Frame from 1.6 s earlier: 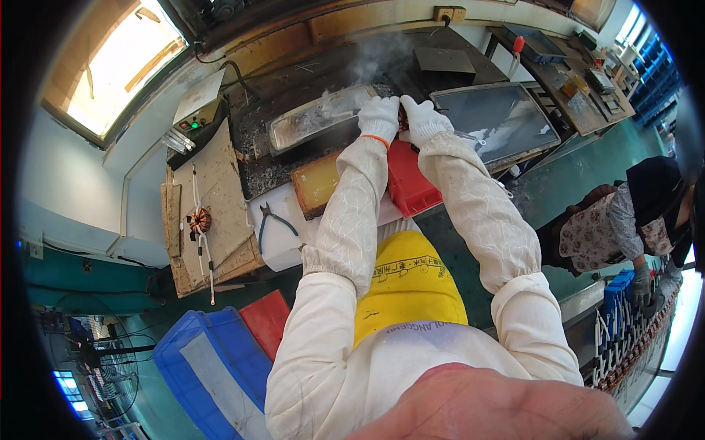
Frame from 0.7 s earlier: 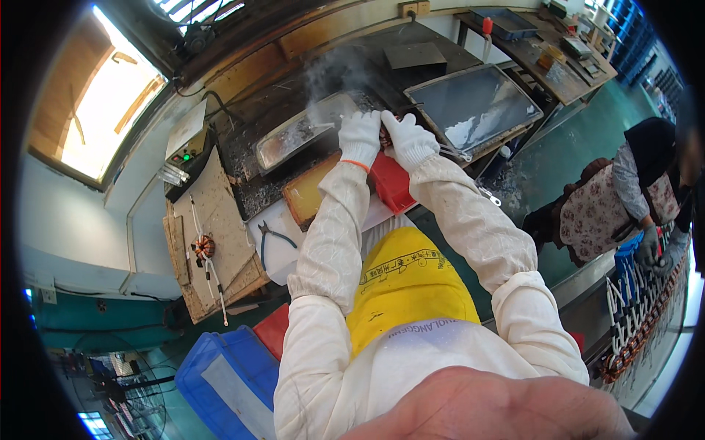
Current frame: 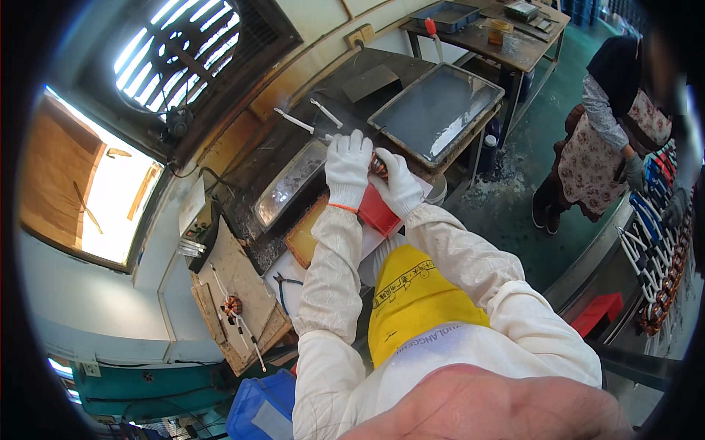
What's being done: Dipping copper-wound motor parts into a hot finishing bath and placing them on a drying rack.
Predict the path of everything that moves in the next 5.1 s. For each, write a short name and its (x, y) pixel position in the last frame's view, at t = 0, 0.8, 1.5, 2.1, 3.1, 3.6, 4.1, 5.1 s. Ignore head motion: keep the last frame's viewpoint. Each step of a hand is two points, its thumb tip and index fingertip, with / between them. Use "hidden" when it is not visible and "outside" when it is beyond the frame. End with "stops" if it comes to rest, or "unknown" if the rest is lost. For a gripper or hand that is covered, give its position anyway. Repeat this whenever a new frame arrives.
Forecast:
copper-wound coil with white leads: (378, 166) (366, 166) (372, 167) (373, 168) (377, 165) (475, 169) (488, 173) (645, 299)
left hand: (364, 152)/(364, 147) (352, 159)/(354, 134) (357, 145)/(354, 139) (347, 159)/(328, 144) (360, 172)/(353, 167) (367, 173)/(361, 161) (368, 174)/(363, 162) (374, 172)/(367, 161)
right hand: (373, 180)/(378, 151) (368, 182)/(371, 154) (371, 183)/(374, 156) (370, 182)/(372, 155) (380, 177)/(388, 151) (480, 171)/(482, 148) (492, 173)/(493, 155) (645, 300)/(653, 283)

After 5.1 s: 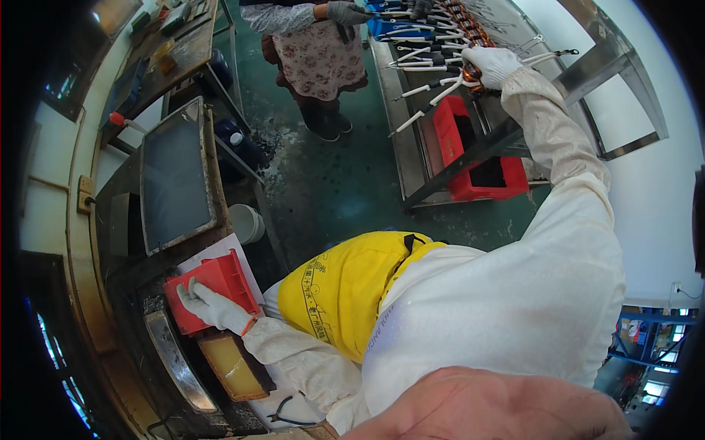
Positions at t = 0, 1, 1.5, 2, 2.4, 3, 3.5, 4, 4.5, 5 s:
copper-wound coil with white leads: (474, 75) (490, 85) (495, 83) (514, 87) (510, 94) (511, 94) (505, 92) stops
left hand: (192, 286)/(180, 285) (195, 283)/(182, 280) (196, 281)/(183, 278) (195, 280)/(184, 276) (195, 284)/(184, 278) (195, 282)/(184, 277) (196, 281)/(185, 277) (215, 334)/(205, 332) outside (196, 323)/(183, 320)
right hand: (474, 75)/(465, 59) (496, 75)/(498, 62) (494, 80)/(499, 64) (484, 82)/(483, 74) (471, 79)/(471, 70) (470, 81)/(471, 65) (462, 82)/(454, 59) (330, 203)/(318, 209) (316, 223)/(307, 230) (338, 242)/(331, 245)

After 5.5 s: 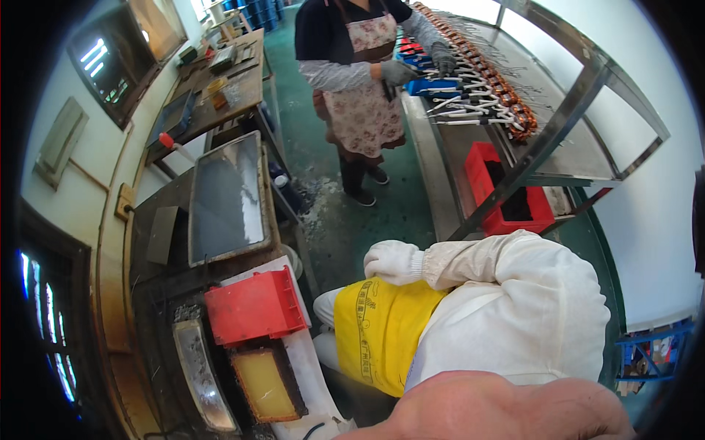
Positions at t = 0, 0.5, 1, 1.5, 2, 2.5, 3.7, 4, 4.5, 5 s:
copper-wound coil with white leads: hidden hidden hidden (365, 362) (381, 297) (373, 295) (386, 288) (387, 287) (385, 302) (292, 304)
left hand: (229, 349)/(220, 346) (212, 376)/(206, 373) (250, 427)/(245, 424) (374, 373)/(366, 376) (369, 361)/(360, 354) (357, 364)/(349, 358) (321, 345)/(327, 334) (345, 352)/(341, 343) (350, 387)/(340, 383) (358, 368)/(340, 362)
right hand: (380, 273)/(371, 276) (374, 268)/(366, 271) (358, 288)/(352, 291) (386, 347)/(385, 351) (394, 297)/(372, 295) (388, 297)/(367, 292) (395, 287)/(374, 284) (395, 280)/(373, 279) (392, 288)/(370, 291) (301, 289)/(274, 296)

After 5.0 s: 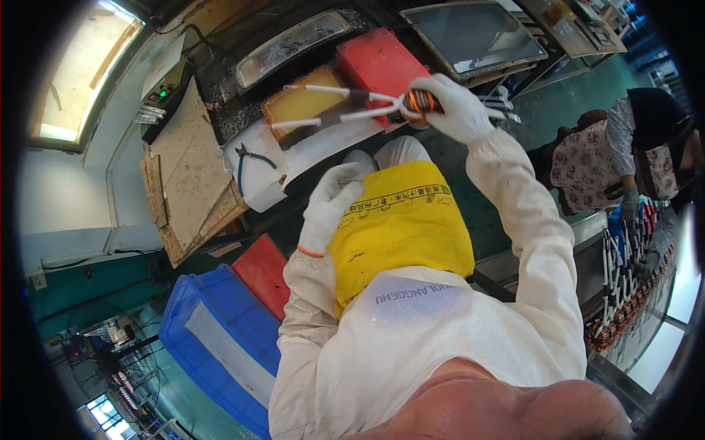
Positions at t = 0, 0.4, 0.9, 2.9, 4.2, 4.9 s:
copper-wound coil with white leads: (420, 102) (404, 72) (388, 63) (383, 61) (367, 40) (367, 41)
left hand: (356, 187)/(357, 168) (389, 129)/(390, 111) (361, 72)/(355, 61) (361, 62)/(360, 55) (353, 40)/(353, 39) (355, 40)/(354, 40)
right hand: (429, 114)/(417, 87) (414, 71)/(397, 51) (402, 68)/(382, 51) (395, 74)/(377, 46) (373, 54)/(366, 29) (374, 55)/(365, 28)

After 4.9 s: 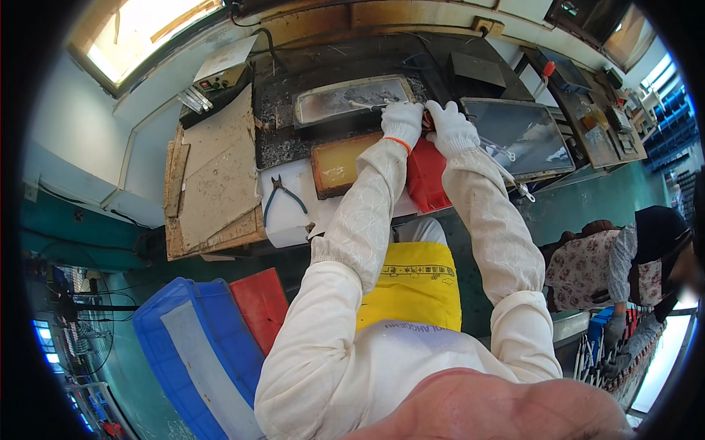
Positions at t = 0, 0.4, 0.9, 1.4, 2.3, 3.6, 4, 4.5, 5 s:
copper-wound coil with white leads: (427, 120) (428, 120) (427, 120) (428, 118) (419, 123) (460, 142) (455, 137) (450, 131) (442, 123)
left hand: (416, 115)/(415, 114) (417, 114)/(415, 114) (416, 115)/(414, 113) (416, 111)/(414, 112) (405, 114)/(401, 110) (459, 122)/(478, 101) (455, 117)/(473, 96) (445, 114)/(459, 92) (428, 107)/(444, 88)

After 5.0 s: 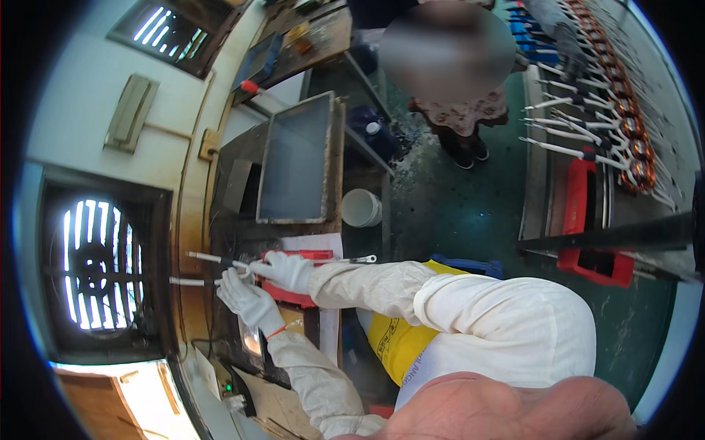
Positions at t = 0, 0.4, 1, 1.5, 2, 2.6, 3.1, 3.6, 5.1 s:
copper-wound coil with white leads: (262, 273) (268, 266) (265, 267) (265, 266) (299, 216) (367, 185) (372, 141) (598, 165) (644, 176)
left hand: (248, 283)/(232, 272) (250, 269)/(250, 262) (246, 268)/(243, 260) (253, 277)/(238, 256) (310, 287)/(287, 272) (328, 282)/(314, 268) (322, 285)/(309, 270) (325, 277)/(312, 262) (326, 276)/(313, 260)
right hand: (270, 277)/(257, 269) (274, 278)/(257, 264) (270, 276)/(257, 265) (274, 275)/(260, 262) (302, 222)/(295, 205) (362, 188)/(355, 171) (384, 150)/(373, 130) (607, 182)/(598, 150) (607, 156)/(610, 153)

